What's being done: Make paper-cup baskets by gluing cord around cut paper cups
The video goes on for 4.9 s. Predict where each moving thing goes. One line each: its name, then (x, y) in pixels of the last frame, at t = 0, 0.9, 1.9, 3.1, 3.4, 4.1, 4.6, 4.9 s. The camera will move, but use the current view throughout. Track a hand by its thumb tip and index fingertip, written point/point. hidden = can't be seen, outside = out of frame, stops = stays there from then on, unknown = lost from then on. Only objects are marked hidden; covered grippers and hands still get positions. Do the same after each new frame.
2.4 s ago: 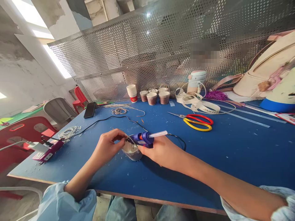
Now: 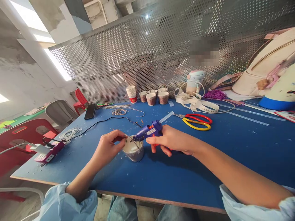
purple hot glue gun: (150, 131) (161, 120) (159, 133) stops
left hand: (123, 140)/(126, 140) (124, 140)/(127, 140) (124, 140)/(127, 141) (123, 143)/(127, 136) (128, 159)/(130, 139) (129, 157)/(120, 141) (126, 158)/(120, 142) (127, 161)/(120, 144)
right hand: (146, 141)/(154, 149) (154, 125)/(158, 131) (175, 135)/(178, 135) (132, 158)/(135, 133) (139, 162)/(135, 132) (140, 151)/(139, 137) (137, 157)/(136, 142) (134, 160)/(134, 144)

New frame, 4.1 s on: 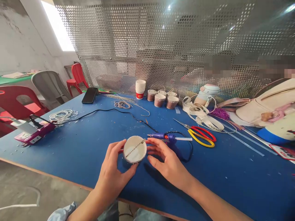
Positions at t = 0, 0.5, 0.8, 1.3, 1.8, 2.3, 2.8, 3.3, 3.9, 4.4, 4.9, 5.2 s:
cord-wrapped paper cup basket with handle: (135, 150) (133, 150) (133, 153) (133, 153) (129, 156) (130, 153) (122, 148) (124, 153) (127, 153) stops
left hand: (132, 159)/(128, 141) (128, 159)/(126, 142) (129, 162)/(125, 143) (132, 167)/(125, 145) (132, 164)/(118, 140) (127, 165)/(122, 143) (122, 155)/(116, 138) (127, 160)/(120, 139) (132, 163)/(124, 141) (134, 164)/(124, 142) (120, 166)/(121, 142) (122, 143)/(124, 143)
right hand: (148, 156)/(147, 141) (142, 162)/(142, 144) (138, 164)/(139, 146) (140, 157)/(136, 144) (137, 172)/(135, 145) (138, 162)/(134, 140) (139, 141)/(136, 137) (135, 141)/(128, 138) (136, 140)/(131, 141) (138, 140)/(132, 136) (135, 147)/(132, 144) (135, 144)/(130, 145)

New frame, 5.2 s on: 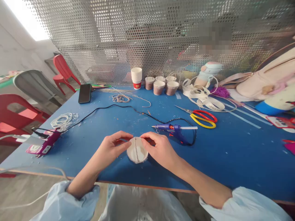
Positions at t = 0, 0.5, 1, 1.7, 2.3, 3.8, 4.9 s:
left hand: (131, 142)/(133, 140) (133, 141)/(131, 139) (132, 139)/(131, 141) (131, 139)/(131, 142) (131, 140)/(131, 143) (128, 143)/(131, 142) (126, 139)/(129, 141)
right hand: (143, 139)/(138, 141) (141, 141)/(137, 144) (140, 141)/(136, 145) (140, 141)/(135, 145) (136, 139)/(132, 141) (138, 141)/(131, 143) (177, 137)/(178, 133)

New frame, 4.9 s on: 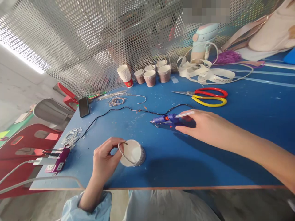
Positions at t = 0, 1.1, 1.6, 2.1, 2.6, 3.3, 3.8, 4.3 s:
purple hot glue gun: (171, 120) (152, 158) (144, 172) (145, 175) (144, 176) (145, 173) stops
left hand: (121, 143)/(125, 144) (123, 148)/(125, 147) (121, 152)/(124, 150) (121, 154)/(123, 151) stops
right hand: (179, 127)/(179, 122) (153, 164)/(152, 170) (154, 180)/(145, 182) (151, 181)/(146, 182) (151, 181)/(146, 185) (155, 178)/(149, 182) (154, 178)/(148, 182) (156, 180)/(147, 182)

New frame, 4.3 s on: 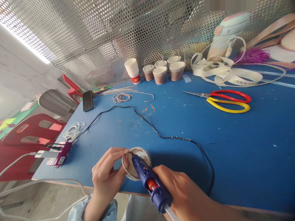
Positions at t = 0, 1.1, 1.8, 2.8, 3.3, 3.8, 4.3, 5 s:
purple hot glue gun: (151, 183) (149, 185) (152, 189) (150, 182) (150, 185) (151, 183) (157, 186) (153, 168)
right hand: (162, 190)/(153, 191) (159, 193)/(152, 195) (160, 192)/(154, 197) (162, 192)/(152, 192) (160, 193)/(151, 194) (161, 190)/(153, 192) (163, 187)/(158, 193) (156, 173)/(156, 181)

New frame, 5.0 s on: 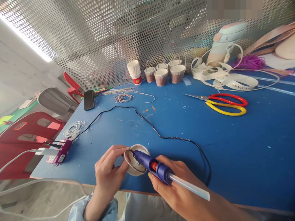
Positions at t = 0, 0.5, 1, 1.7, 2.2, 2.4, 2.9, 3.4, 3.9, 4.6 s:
cord-wrapped paper cup basket with handle: (136, 160) (136, 160) (136, 160) (138, 157) (132, 148) (132, 143) (139, 132) (142, 136) (144, 136) (145, 148)
purple hot glue gun: (154, 166) (157, 164) (158, 164) (192, 140) (192, 107) (190, 109) (184, 113) (183, 114) (180, 117) (179, 121)
left hand: (125, 152)/(129, 152) (125, 152)/(129, 153) (124, 152)/(128, 152) (125, 150)/(128, 151) (119, 142)/(122, 141) (120, 136)/(122, 135) (130, 122)/(132, 122) (131, 127)/(135, 127) (133, 128)/(137, 128) (135, 136)/(140, 138)
right hand: (157, 171)/(156, 179) (158, 170)/(154, 175) (158, 170)/(153, 173) (177, 145)/(179, 161) (181, 109)/(183, 113) (181, 111)/(183, 114) (177, 114)/(178, 119) (176, 115)/(177, 120) (175, 118)/(175, 121) (172, 123)/(172, 130)

